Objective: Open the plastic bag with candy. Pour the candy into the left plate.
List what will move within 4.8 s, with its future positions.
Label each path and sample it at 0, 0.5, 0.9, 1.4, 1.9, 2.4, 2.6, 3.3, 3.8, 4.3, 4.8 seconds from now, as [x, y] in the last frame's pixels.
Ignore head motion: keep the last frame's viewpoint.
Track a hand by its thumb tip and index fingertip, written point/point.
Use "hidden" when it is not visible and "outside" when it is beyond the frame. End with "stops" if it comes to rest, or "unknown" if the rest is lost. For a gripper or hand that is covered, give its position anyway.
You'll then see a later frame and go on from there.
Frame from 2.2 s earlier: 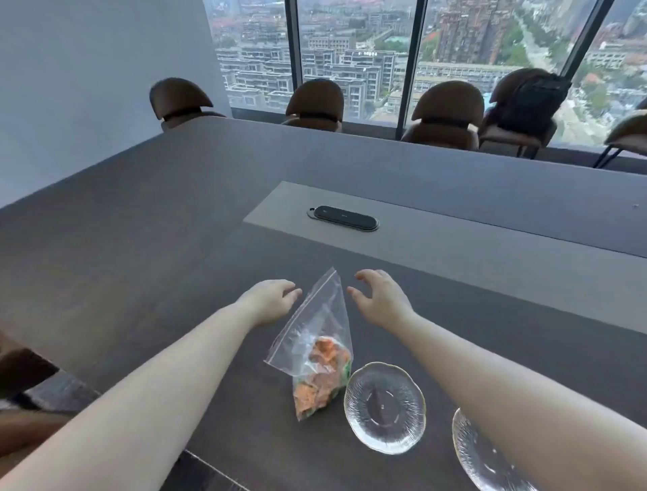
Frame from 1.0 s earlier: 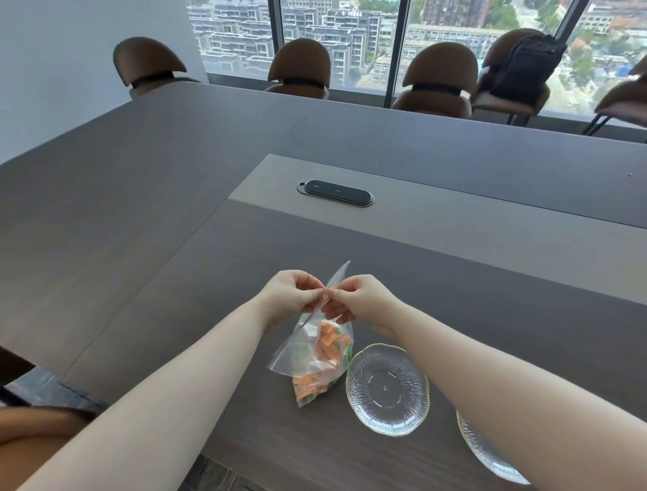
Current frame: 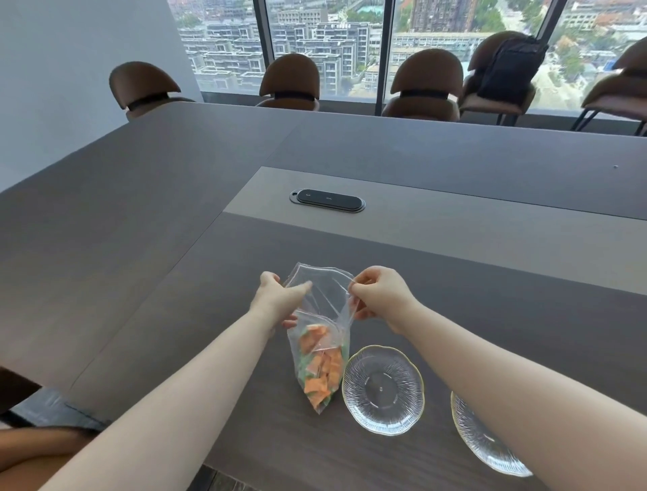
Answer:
clear plastic zip bag: [320, 336] [348, 293] [404, 269] [402, 315] [405, 353] [412, 359] [410, 362] [425, 356] [427, 338] [445, 335] [460, 342]
left hand: [308, 285]/[284, 283] [337, 240]/[343, 246] [390, 202]/[393, 204] [366, 270]/[365, 271] [359, 343]/[356, 344] [366, 359]/[368, 357] [362, 338]/[358, 337] [397, 354]/[396, 354] [381, 336]/[385, 338] [400, 325]/[403, 327] [417, 325]/[419, 326]
right hand: [356, 290]/[351, 290] [393, 266]/[378, 277] [413, 275]/[383, 291] [446, 304]/[421, 325] [442, 321]/[458, 324] [434, 321]/[448, 311] [431, 320]/[444, 311] [428, 313]/[442, 305] [451, 308]/[469, 301] [478, 309]/[496, 304] [489, 314]/[507, 309]

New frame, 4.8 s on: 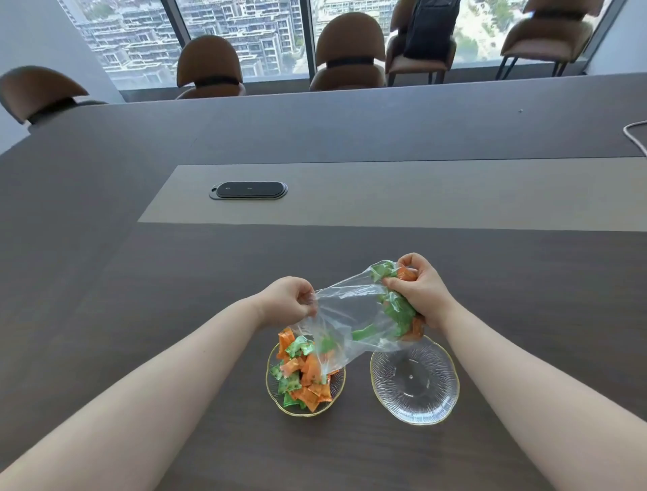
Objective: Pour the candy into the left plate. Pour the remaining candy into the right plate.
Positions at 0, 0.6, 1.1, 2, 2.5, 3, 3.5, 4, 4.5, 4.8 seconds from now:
clear plastic zip bag: [359, 314] [401, 323] [448, 340] [436, 346] [431, 345] [424, 346] [433, 343] [425, 336] [423, 327] [386, 320]
left hand: [314, 307]/[312, 308] [363, 304]/[350, 304] [404, 334]/[399, 332] [452, 274]/[459, 273] [439, 300]/[433, 299] [429, 311]/[426, 308] [414, 312]/[409, 304] [391, 315]/[381, 303] [382, 312]/[371, 299] [347, 283]/[341, 273]
right hand: [382, 282]/[396, 273] [431, 293]/[446, 285] [473, 303]/[491, 294] [445, 305]/[430, 259] [461, 327]/[448, 292] [483, 326]/[486, 322] [480, 314]/[484, 314] [470, 309]/[472, 306] [467, 299]/[468, 298] [430, 279]/[430, 280]

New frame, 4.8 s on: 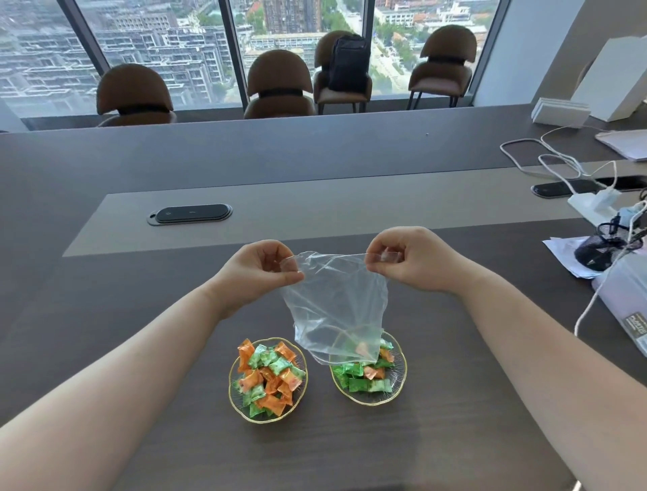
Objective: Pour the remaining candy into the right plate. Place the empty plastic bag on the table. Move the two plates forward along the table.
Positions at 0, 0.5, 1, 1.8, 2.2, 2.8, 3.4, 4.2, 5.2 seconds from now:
clear plastic zip bag: [338, 306] [196, 311] [157, 344] [170, 355] [167, 345] [167, 345] [167, 345] hidden hidden
gold-rimmed glass plate: [268, 381] [268, 381] [268, 381] [268, 381] [268, 381] [269, 380] [298, 341] [352, 221] [369, 198]
gold-rimmed glass plate: [369, 368] [369, 368] [369, 368] [369, 368] [369, 368] [370, 368] [372, 336] [420, 214] [430, 201]
left hand: [301, 278]/[295, 269] [164, 268]/[144, 270] [123, 291]/[111, 294] [153, 297]/[153, 294] [196, 319]/[200, 316] [235, 384]/[238, 377] [261, 351]/[268, 341] [331, 234]/[330, 230] [352, 216]/[356, 208]
right hand: [368, 265]/[368, 265] [248, 256]/[237, 262] [193, 279]/[188, 280] [217, 281]/[218, 280] [285, 297]/[286, 299] [405, 356]/[408, 350] [411, 336]/[401, 333] [438, 229]/[440, 223] [441, 213]/[445, 216]

